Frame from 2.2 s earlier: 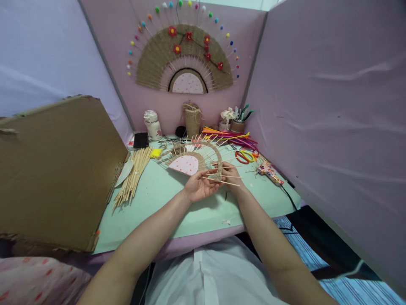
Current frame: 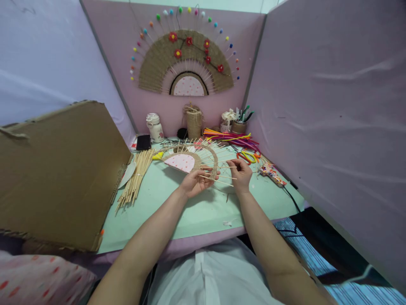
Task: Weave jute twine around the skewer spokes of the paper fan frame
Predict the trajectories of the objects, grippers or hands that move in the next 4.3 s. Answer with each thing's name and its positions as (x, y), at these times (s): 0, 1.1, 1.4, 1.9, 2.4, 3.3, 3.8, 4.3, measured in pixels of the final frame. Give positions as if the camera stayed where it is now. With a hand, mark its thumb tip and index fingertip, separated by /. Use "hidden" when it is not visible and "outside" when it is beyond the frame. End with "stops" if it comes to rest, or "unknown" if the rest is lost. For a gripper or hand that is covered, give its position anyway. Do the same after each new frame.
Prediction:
paper fan frame with skewer spokes: (192, 158) (193, 154) (194, 153) (197, 152) (198, 154) (196, 153) (200, 154) (201, 154)
jute twine strand: (226, 166) (219, 167) (217, 167) (220, 171) (224, 171) (236, 167) (239, 166) (232, 167)
left hand: (206, 174)/(211, 168) (207, 177)/(215, 174) (197, 164)/(202, 160) (200, 166)/(208, 167) (202, 180)/(216, 169) (200, 180)/(211, 160) (203, 185)/(215, 163) (202, 186)/(214, 162)

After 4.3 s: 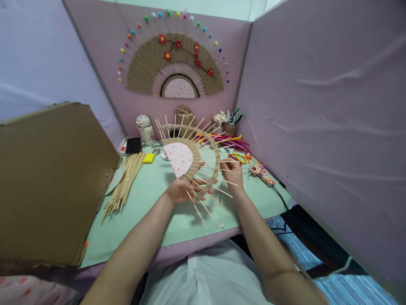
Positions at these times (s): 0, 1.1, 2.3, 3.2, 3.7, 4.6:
paper fan frame with skewer spokes: (192, 158) (198, 161) (200, 166) (174, 171) (175, 174) (180, 179)
jute twine strand: (223, 169) (236, 169) (220, 170) (205, 176) (209, 175) (212, 175)
left hand: (193, 190)/(205, 164) (195, 193)/(209, 168) (189, 167)/(195, 164) (161, 174)/(167, 167) (161, 177)/(168, 170) (166, 180)/(173, 173)
right hand: (220, 160)/(222, 163) (240, 160)/(243, 163) (223, 160)/(221, 158) (208, 172)/(211, 175) (214, 171)/(215, 174) (215, 170)/(218, 173)

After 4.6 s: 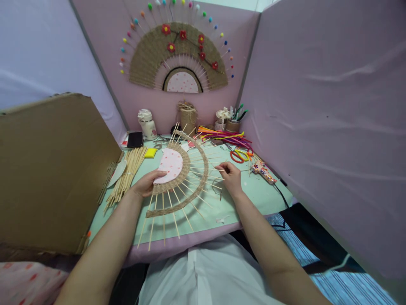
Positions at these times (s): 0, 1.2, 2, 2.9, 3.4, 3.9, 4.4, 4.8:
paper fan frame with skewer spokes: (181, 174) (181, 182) (180, 182) (178, 181) (176, 184) stops
jute twine strand: (214, 170) (216, 171) (218, 168) (220, 166) (221, 170) (221, 170) (216, 163) (220, 163)
right hand: (217, 166)/(219, 169) (216, 167)/(217, 169) (222, 164)/(227, 170) (225, 162)/(230, 170) (224, 165)/(227, 170) (221, 166)/(224, 169) (218, 159)/(221, 163) (223, 159)/(226, 162)

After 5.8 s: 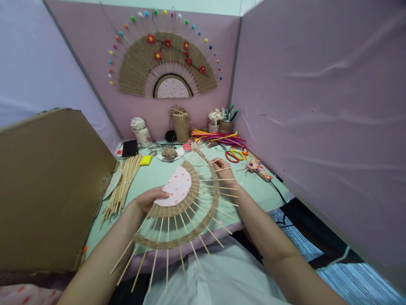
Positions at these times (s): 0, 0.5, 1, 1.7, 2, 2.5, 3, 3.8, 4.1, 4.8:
paper fan frame with skewer spokes: (183, 202) (184, 209) (166, 220) (168, 224) (170, 225) (173, 225) (175, 220) (176, 226) stops
jute twine strand: (212, 164) (199, 171) (183, 162) (192, 162) (194, 158) (188, 162) (183, 163) (181, 157) (177, 156) (174, 155)
left hand: (168, 197)/(179, 189) (174, 188)/(180, 185) (162, 179)/(170, 173) (169, 184)/(175, 180) (171, 186)/(176, 183) (174, 186)/(179, 183) (174, 175)/(180, 176) (176, 172)/(183, 165) stops
right hand: (211, 162)/(211, 163) (199, 163)/(202, 165) (181, 161)/(185, 162) (194, 157)/(195, 159) (196, 153)/(197, 155) (188, 159)/(190, 161) (182, 162)/(185, 165) (177, 158)/(181, 159) (174, 157)/(180, 157) (173, 151)/(175, 152)

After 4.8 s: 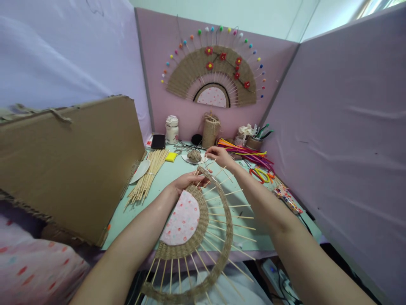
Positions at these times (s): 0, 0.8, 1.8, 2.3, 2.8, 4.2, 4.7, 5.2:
jute twine strand: (205, 158) (203, 161) (212, 162) (214, 172) (215, 170) (219, 164) (215, 174) (211, 175)
left hand: (205, 177)/(210, 171) (203, 167)/(207, 164) (204, 170)/(206, 169) (206, 171)/(204, 168) (205, 170)/(206, 167) (206, 174)/(208, 168) stops
right hand: (205, 155)/(205, 156) (199, 161)/(204, 162) (213, 161)/(213, 162) (215, 174)/(215, 174) (218, 171)/(218, 171) (223, 162)/(224, 164) (226, 161)/(218, 177) (224, 164)/(214, 179)

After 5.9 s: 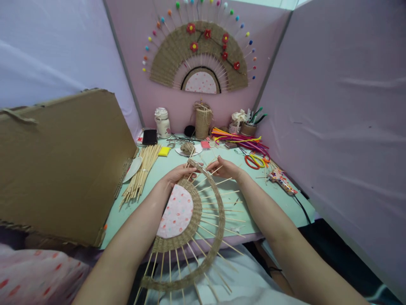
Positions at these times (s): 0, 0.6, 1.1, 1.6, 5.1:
paper fan frame with skewer spokes: (188, 225) (187, 224) (186, 224) (188, 224) (171, 222)
jute twine strand: (204, 167) (204, 165) (207, 165) (211, 159) hidden
left hand: (197, 169)/(202, 164) (192, 166)/(199, 159) (189, 165)/(196, 159) (191, 166)/(196, 161) (161, 163)/(169, 159)
right hand: (216, 154)/(207, 170) (219, 150)/(207, 167) (216, 159)/(210, 167) (217, 157)/(217, 158) unknown

